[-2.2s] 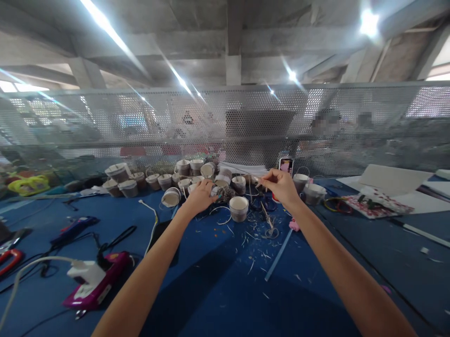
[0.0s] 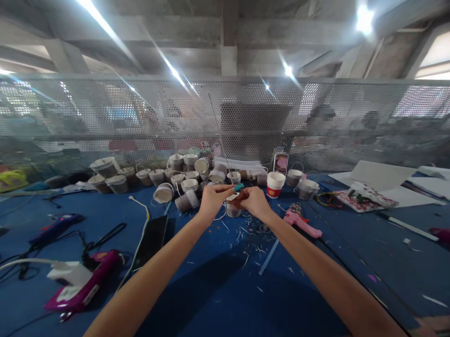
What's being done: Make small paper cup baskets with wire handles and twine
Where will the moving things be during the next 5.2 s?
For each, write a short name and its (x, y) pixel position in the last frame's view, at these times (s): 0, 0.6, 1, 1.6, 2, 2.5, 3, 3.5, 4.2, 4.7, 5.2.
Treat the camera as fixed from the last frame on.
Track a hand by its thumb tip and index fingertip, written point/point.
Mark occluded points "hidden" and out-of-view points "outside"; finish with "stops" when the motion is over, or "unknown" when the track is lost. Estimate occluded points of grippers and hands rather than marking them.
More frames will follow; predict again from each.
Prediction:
thin metal wire: (222, 150) (234, 153) (228, 155) (233, 187) (234, 189) (235, 190) (248, 179) hidden hidden hidden hidden
left hand: (237, 189)/(236, 186) (234, 187)/(232, 186) (234, 190)/(233, 188) (233, 191)/(234, 191) (232, 190)/(232, 190) (230, 191)/(231, 192) (242, 200)/(240, 204) (247, 216)/(246, 222) stops
right hand: (231, 203)/(235, 202) (228, 205)/(224, 201) (227, 204)/(231, 204) (231, 203)/(236, 206) (231, 203)/(234, 205) (236, 195)/(241, 199) (249, 209)/(254, 212) (289, 229)/(310, 220) (270, 211)/(270, 206) (248, 198)/(259, 189) unknown

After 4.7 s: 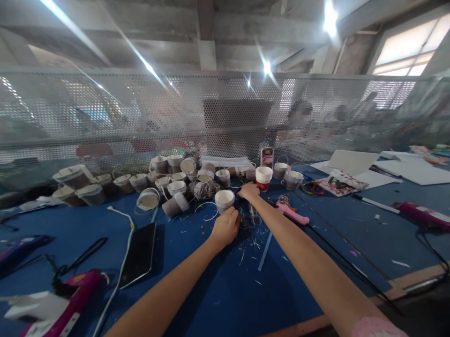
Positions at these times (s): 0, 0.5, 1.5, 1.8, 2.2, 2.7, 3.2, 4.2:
blue-handled scissors: (243, 194) (250, 188) (270, 171) (290, 187) (281, 227) (273, 236) (271, 233) (266, 237)
left hand: (237, 216)/(238, 221) (238, 215)/(240, 218) (238, 216)/(240, 216) (237, 214)/(238, 216) (233, 211)/(235, 213) (235, 211)/(238, 211) (234, 211)/(237, 211) (240, 216)/(243, 217)

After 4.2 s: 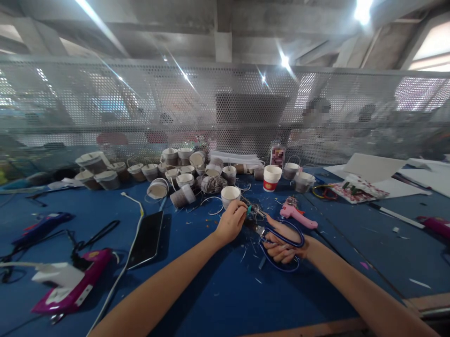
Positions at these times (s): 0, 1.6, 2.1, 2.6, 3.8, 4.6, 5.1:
blue-handled scissors: (271, 237) (290, 222) (268, 205) (261, 201) (260, 206) stops
thin metal wire: hidden hidden hidden hidden (236, 172) (259, 161) (229, 171)
left hand: (245, 213)/(248, 214) (214, 217)/(208, 225) (253, 231)/(249, 224) (249, 238)/(244, 233) (219, 200)/(213, 193) (231, 191)/(234, 183) (222, 180)/(228, 177)
right hand: (267, 214)/(276, 245) (284, 204)/(291, 232) (260, 205)/(266, 205) (256, 199)/(263, 199) (244, 168)/(241, 168) (244, 165)/(243, 166) (260, 208)/(263, 202)

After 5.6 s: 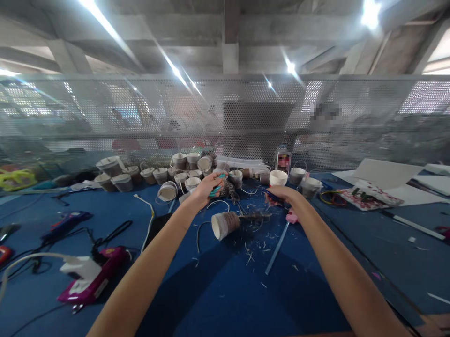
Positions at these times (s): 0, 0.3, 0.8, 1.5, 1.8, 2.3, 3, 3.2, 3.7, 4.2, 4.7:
blue-handled scissors: (271, 198) (261, 179) (259, 183) (258, 181) (258, 182) (257, 184) (253, 183) (254, 185) (254, 184) (253, 185) (258, 183)
left hand: (224, 178)/(228, 175) (218, 172)/(222, 179) (214, 171)/(220, 172) (217, 177)/(224, 178) (217, 177)/(224, 177) (214, 180)/(222, 181) (215, 179)/(224, 179) (214, 179)/(223, 179) (212, 179)/(221, 179) (213, 180)/(220, 181) (211, 177)/(219, 176)
right hand: (261, 196)/(266, 197) (256, 180)/(258, 185) (256, 176)/(247, 184) (254, 175)/(252, 185) (253, 175)/(252, 185) (246, 180)/(254, 190) (243, 182)/(251, 193) (246, 177)/(245, 188) (251, 175)/(244, 187) (246, 178)/(246, 192) (247, 181)/(254, 193)

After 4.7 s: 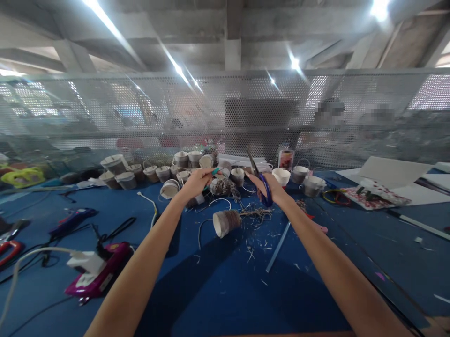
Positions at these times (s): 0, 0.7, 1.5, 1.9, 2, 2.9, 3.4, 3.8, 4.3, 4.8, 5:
blue-handled scissors: (260, 181) (265, 215) stops
thin metal wire: hidden (241, 180) (237, 178) (236, 176) (236, 175) (236, 176) (235, 179) (238, 175) (235, 189) (238, 181) (237, 179)
left hand: (213, 174)/(221, 174) (222, 190)/(223, 196) (225, 176)/(224, 184) (223, 176)/(222, 183) (223, 176)/(222, 183) (225, 180)/(223, 187) (224, 181)/(223, 188) (221, 179)/(213, 188) (232, 192)/(229, 198) (230, 179)/(226, 189) (230, 176)/(226, 186)
right hand: (249, 179)/(255, 191) (251, 175)/(253, 181) (245, 179)/(253, 192) (248, 176)/(257, 191) (247, 176)/(257, 191) (248, 172)/(251, 195) (243, 181)/(254, 193) (255, 175)/(263, 188) (237, 189)/(242, 198) (243, 178)/(249, 190) (244, 178)/(251, 191)

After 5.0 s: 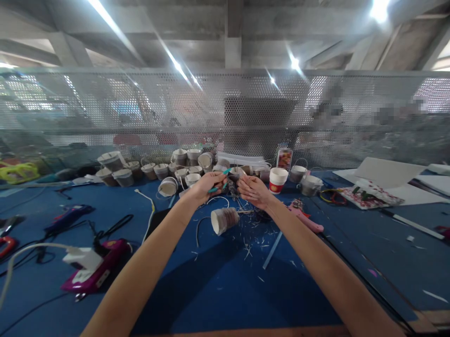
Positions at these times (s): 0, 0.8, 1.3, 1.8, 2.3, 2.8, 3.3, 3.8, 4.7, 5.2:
left hand: (228, 175)/(224, 185) (231, 177)/(226, 187) (230, 176)/(225, 185) (237, 178)/(230, 189) (232, 175)/(228, 185) (231, 177)/(229, 186) (228, 176)/(227, 182) (229, 177)/(226, 186) (225, 175)/(225, 185) (227, 179)/(227, 188)

